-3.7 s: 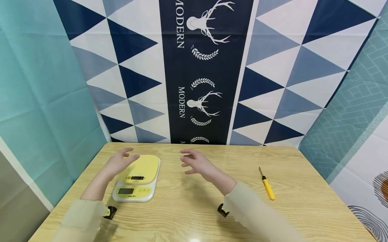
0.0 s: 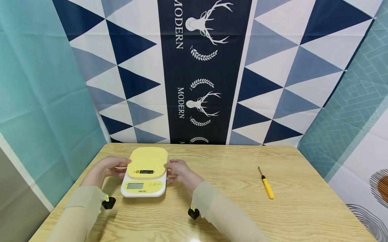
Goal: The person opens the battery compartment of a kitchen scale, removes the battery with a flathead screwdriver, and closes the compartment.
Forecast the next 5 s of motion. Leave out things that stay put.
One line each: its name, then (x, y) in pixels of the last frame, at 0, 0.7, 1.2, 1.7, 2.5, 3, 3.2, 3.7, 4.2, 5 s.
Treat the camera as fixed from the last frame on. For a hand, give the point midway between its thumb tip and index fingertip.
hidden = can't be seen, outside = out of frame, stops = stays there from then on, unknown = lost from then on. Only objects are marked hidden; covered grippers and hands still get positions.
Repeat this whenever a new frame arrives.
yellow and white kitchen scale: (145, 171) (153, 169) (163, 166) (172, 164) (184, 160) (189, 158) (191, 159) (195, 159) (196, 161) (201, 169)
left hand: (137, 163) (144, 160) (151, 157) (160, 153) (171, 150) (176, 149) (177, 150) (181, 153) (182, 159) (185, 172)
right hand: (172, 164) (179, 162) (187, 158) (196, 154) (209, 149) (215, 148) (217, 151) (221, 156) (223, 162) (229, 174)

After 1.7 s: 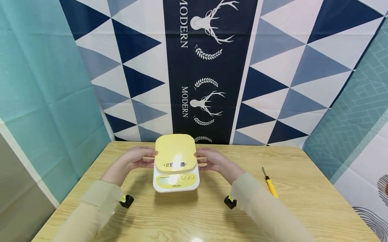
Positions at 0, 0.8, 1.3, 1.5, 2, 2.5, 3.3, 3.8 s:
yellow and white kitchen scale: (176, 163) (188, 160) (193, 158) (195, 158) (199, 158) (200, 160) (204, 169) (205, 178)
left hand: (164, 152) (174, 149) (180, 148) (181, 149) (184, 153) (186, 159) (188, 172) (188, 179)
right hand: (200, 154) (213, 149) (219, 148) (221, 150) (225, 156) (227, 162) (233, 174) (233, 181)

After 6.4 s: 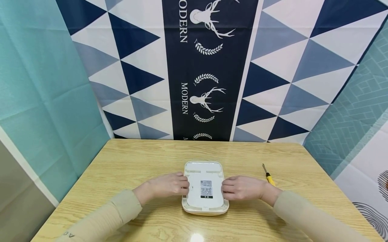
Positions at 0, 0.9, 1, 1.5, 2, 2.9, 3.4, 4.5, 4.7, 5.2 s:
left hand: (191, 193) (191, 189) (192, 185) (194, 162) (192, 157) (195, 163) (195, 163) (193, 162) stops
right hand: (232, 195) (234, 192) (235, 191) (236, 187) (237, 191) (236, 201) (232, 202) (235, 196) (237, 195) (239, 188)

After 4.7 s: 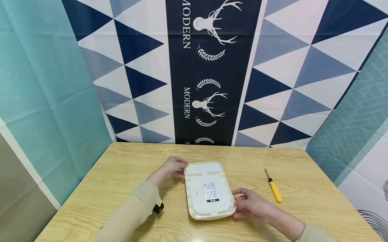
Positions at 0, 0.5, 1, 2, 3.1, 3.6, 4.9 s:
yellow and white kitchen scale: (209, 190) (210, 188) (209, 186) (207, 184) (203, 185) (203, 188) (206, 191)
white battery cover: (199, 194) (201, 193) (203, 193) (206, 193) (207, 195) (210, 196) (214, 197)
left hand: (194, 166) (192, 166) (189, 168) (184, 174) (179, 188) (181, 195) (185, 204)
right hand: (239, 200) (241, 192) (242, 187) (243, 177) (236, 171) (234, 171) (232, 172)

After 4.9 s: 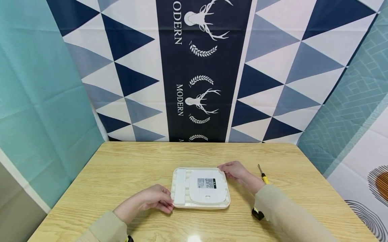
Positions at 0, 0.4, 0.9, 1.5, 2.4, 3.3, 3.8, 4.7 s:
left hand: (179, 202) (179, 202) (178, 188) (181, 180) stops
right hand: (226, 169) (226, 168) (228, 165) (224, 169) (215, 189) (212, 195) stops

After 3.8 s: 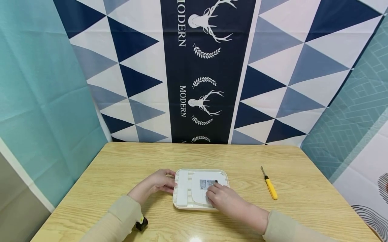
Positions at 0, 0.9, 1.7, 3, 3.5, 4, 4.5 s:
right hand: (216, 198) (217, 198) (216, 197) (227, 180) (233, 172) (240, 166) (244, 164)

